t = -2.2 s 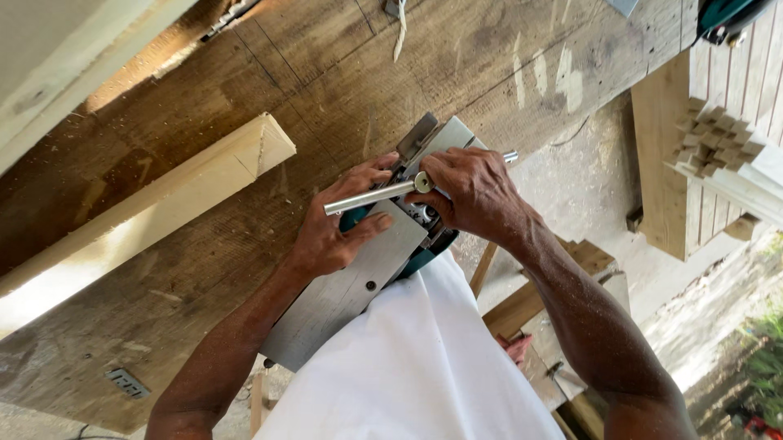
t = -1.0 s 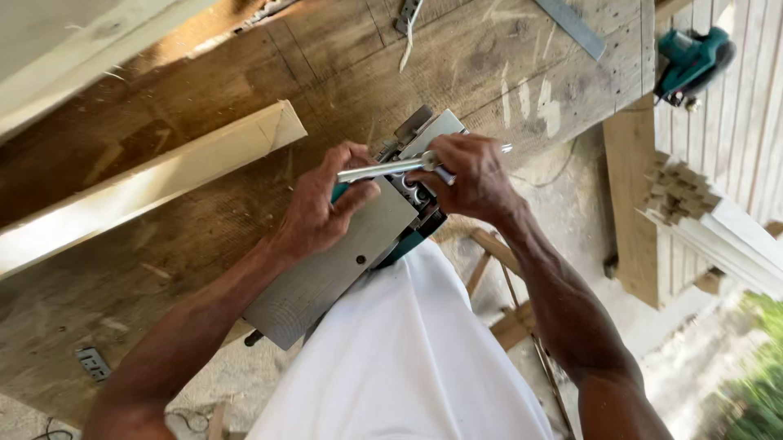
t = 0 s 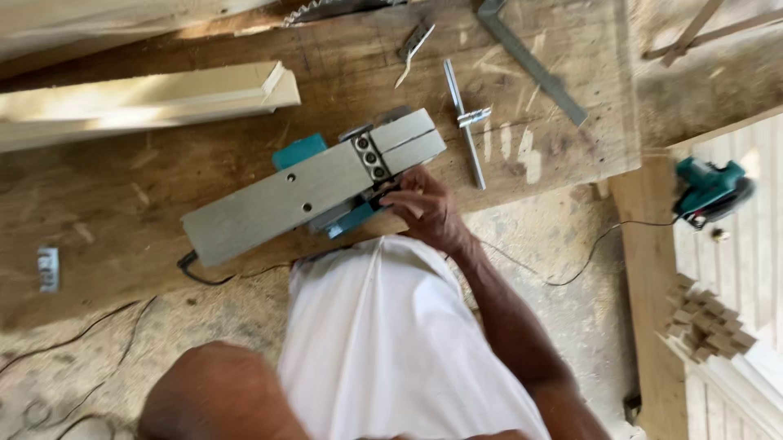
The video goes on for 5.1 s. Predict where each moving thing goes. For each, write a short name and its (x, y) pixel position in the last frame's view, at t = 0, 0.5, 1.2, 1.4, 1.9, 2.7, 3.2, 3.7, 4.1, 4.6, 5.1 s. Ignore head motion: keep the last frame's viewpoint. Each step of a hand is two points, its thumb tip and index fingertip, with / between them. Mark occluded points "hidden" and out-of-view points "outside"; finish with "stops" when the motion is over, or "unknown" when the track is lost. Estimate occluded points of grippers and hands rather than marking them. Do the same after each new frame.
steel T-handle socket wrench: (466, 120) (466, 120) (466, 120) (466, 120) (466, 120) (466, 120) (466, 120) (472, 117) (422, 127) (396, 122) (399, 122)
teal and silver electric planer: (321, 187) (331, 194) (335, 188) (336, 187) (334, 188) (339, 182) (333, 182) (335, 184) (332, 184) (319, 181) (310, 183)
left hand: (443, 330)/(456, 297) (376, 279)/(375, 254) (293, 233)/(278, 207) (295, 233)/(279, 206) (400, 234)/(398, 207) (392, 220)/(401, 205) (398, 222)/(389, 214) (398, 223)/(394, 212) (392, 221)/(392, 210) (382, 219)/(385, 206) (376, 219)/(379, 201)
right hand: (388, 215)/(384, 203) (400, 215)/(393, 204) (408, 219)/(393, 212) (413, 217)/(399, 208) (417, 216)/(405, 208) (418, 226)/(409, 210) (500, 148)/(504, 134) (483, 149)/(495, 114) (436, 144)/(430, 136) (384, 133)/(396, 135) (381, 128)/(391, 136)

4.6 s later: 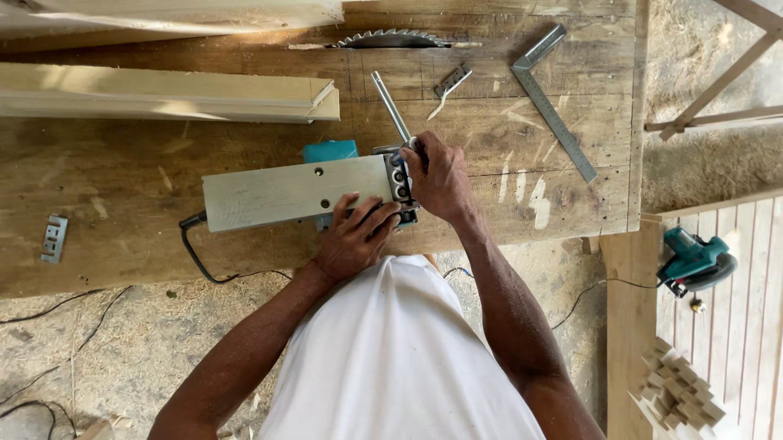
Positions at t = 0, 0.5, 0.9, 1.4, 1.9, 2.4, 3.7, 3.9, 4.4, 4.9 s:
steel T-handle socket wrench: (412, 145) (391, 135) (382, 134) (395, 140) (390, 136) (397, 124) (434, 151) (429, 165) (443, 159) (456, 148)
teal and silver electric planer: (335, 183) (326, 185) (323, 184) (323, 183) (326, 182) (343, 193) (343, 193) (343, 193) (343, 193) (359, 199)
left hand: (389, 229)/(394, 216) (384, 228)/(390, 211) (384, 229)/(391, 210) (381, 230)/(389, 210) (385, 229)/(389, 209) (390, 143)/(394, 114) (411, 157)/(377, 139) (402, 174)/(372, 165) (403, 175)/(393, 168) (400, 166)/(415, 158)
right hand: (406, 148)/(416, 152) (403, 143)/(410, 153) (395, 150)/(402, 146) (401, 147)/(412, 148) (399, 147)/(409, 148) (402, 147)/(416, 143) (389, 168)/(410, 151) (397, 177)/(406, 156) (406, 162)/(406, 156) (438, 159)/(444, 157)

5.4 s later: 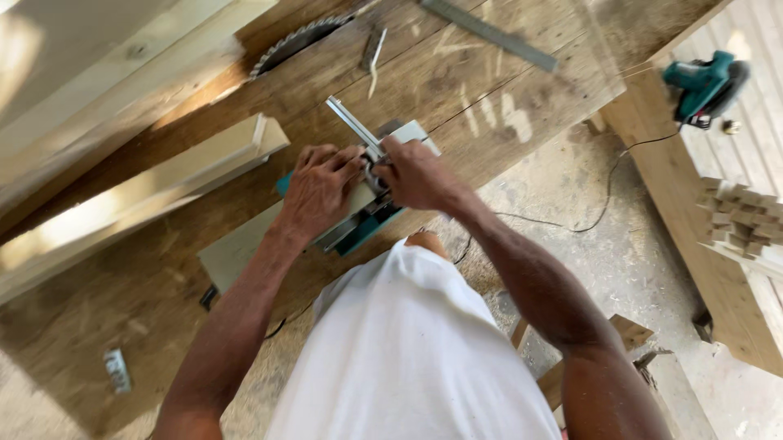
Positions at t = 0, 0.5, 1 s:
steel T-handle socket wrench: (373, 148) (364, 166) (361, 151)
teal and silver electric planer: (321, 220) (337, 219) (320, 212)
left hand: (358, 175)/(359, 161) (345, 163)/(343, 146) (331, 156)/(335, 156)
right hand: (384, 169)/(393, 163) (361, 185)/(367, 170) (368, 171)/(352, 160)

